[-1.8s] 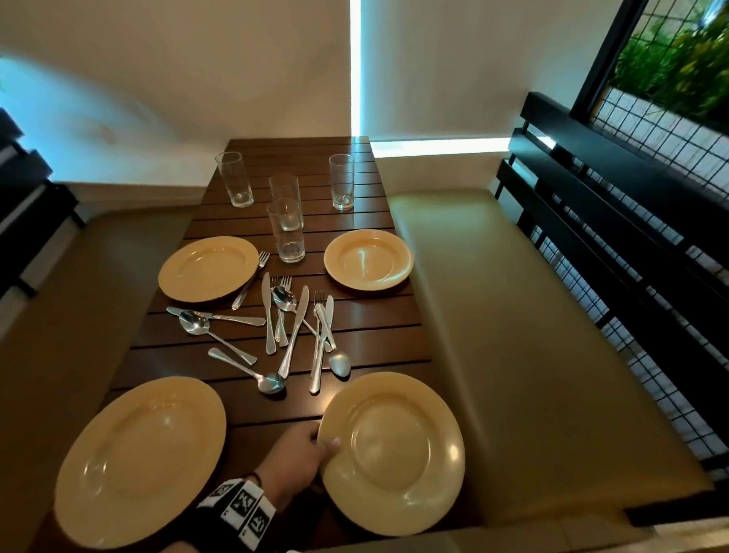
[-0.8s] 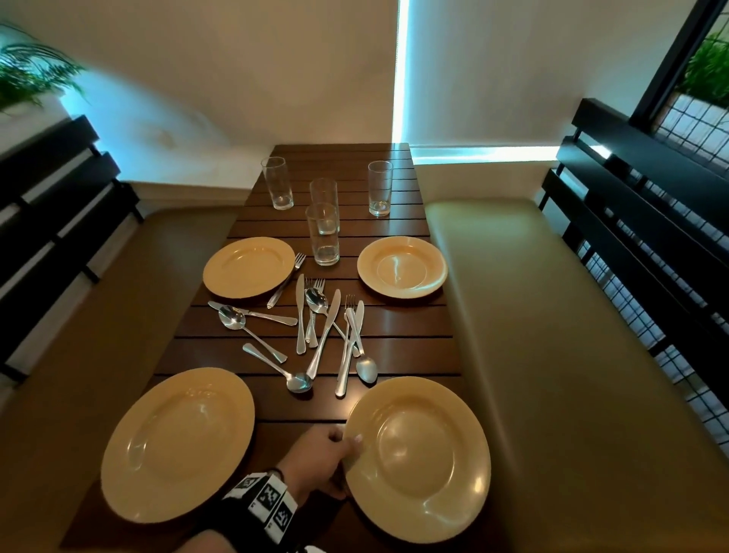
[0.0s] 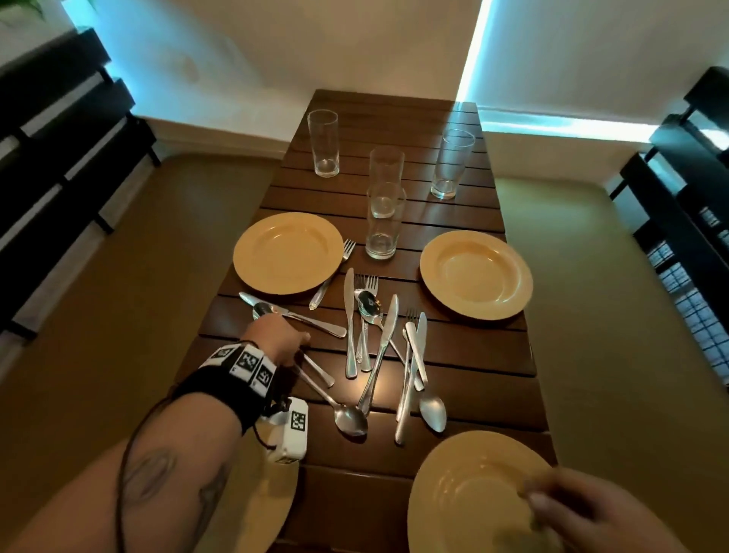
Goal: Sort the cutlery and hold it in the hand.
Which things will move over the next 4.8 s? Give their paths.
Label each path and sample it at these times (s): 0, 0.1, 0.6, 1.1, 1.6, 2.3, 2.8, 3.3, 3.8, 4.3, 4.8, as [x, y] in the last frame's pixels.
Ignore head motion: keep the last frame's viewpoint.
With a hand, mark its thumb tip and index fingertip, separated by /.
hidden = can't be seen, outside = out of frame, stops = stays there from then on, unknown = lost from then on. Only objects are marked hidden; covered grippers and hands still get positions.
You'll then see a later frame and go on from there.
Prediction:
bunch of silver cutlery: [382, 353] [382, 353] [382, 353] [376, 347] [404, 351] [471, 392] [483, 398] [470, 384] [451, 392] [494, 414] [523, 429]

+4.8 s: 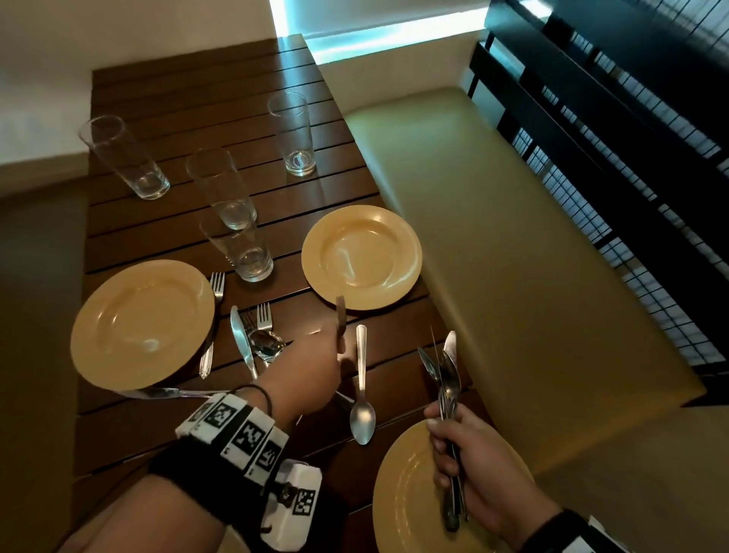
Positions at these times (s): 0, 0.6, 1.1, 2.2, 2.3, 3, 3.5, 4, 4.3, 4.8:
bunch of silver cutlery: [449, 416] [455, 421] [411, 409] [338, 429] [347, 425] [393, 416] [418, 407] [378, 415] [356, 415] [317, 373]
left hand: [331, 355]/[341, 346] [353, 381]/[362, 371] [331, 372]/[333, 378] [258, 369]/[253, 380] [253, 365]/[244, 376] [295, 358]/[291, 376] [311, 378]/[307, 385] [356, 419]/[356, 421] [347, 433]/[348, 428] [305, 399]/[314, 387]
right hand: [429, 425]/[421, 416] [436, 420]/[430, 421] [394, 406]/[384, 407] [317, 434]/[331, 468] [326, 432]/[342, 464] [370, 423]/[390, 461] [395, 411]/[411, 452] [373, 407]/[356, 417] [350, 411]/[327, 434] [280, 411]/[288, 436]

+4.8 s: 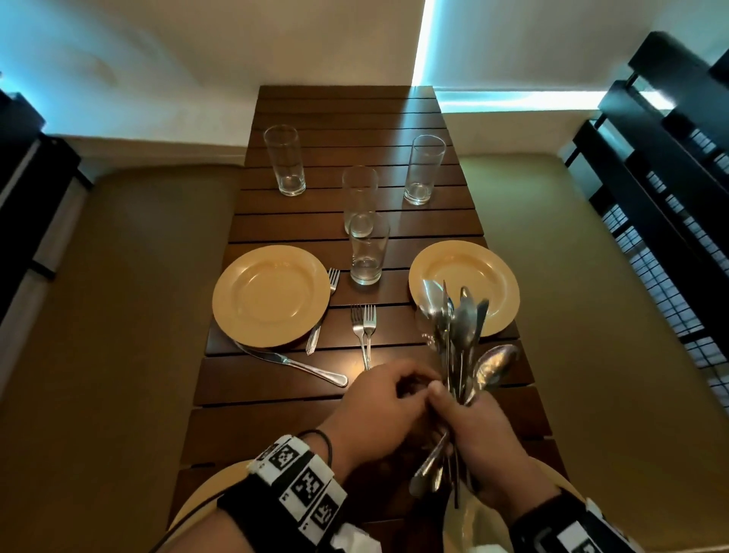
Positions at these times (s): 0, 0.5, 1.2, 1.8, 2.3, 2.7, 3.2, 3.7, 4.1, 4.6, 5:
bunch of silver cutlery: [456, 371] [464, 292] [455, 315] [471, 358] [537, 419] [582, 427] [597, 419] [570, 416] [519, 420] [480, 422] [475, 425]
left hand: [433, 390]/[439, 383] [401, 330]/[446, 332] [418, 348]/[454, 354] [410, 390]/[417, 404] [382, 352]/[363, 363] [371, 353]/[360, 363] [380, 344]/[367, 350] [388, 347]/[382, 357] [507, 401]/[499, 417] [464, 431]/[479, 417] [365, 371]/[356, 389]
right hand: [430, 390]/[429, 414] [407, 316]/[406, 326] [376, 342]/[404, 301] [433, 341]/[449, 375] [493, 406]/[518, 449] [532, 415]/[565, 462] [546, 404]/[581, 458] [532, 402]/[541, 438] [504, 391]/[474, 403] [446, 404]/[430, 414] [443, 422]/[448, 446]

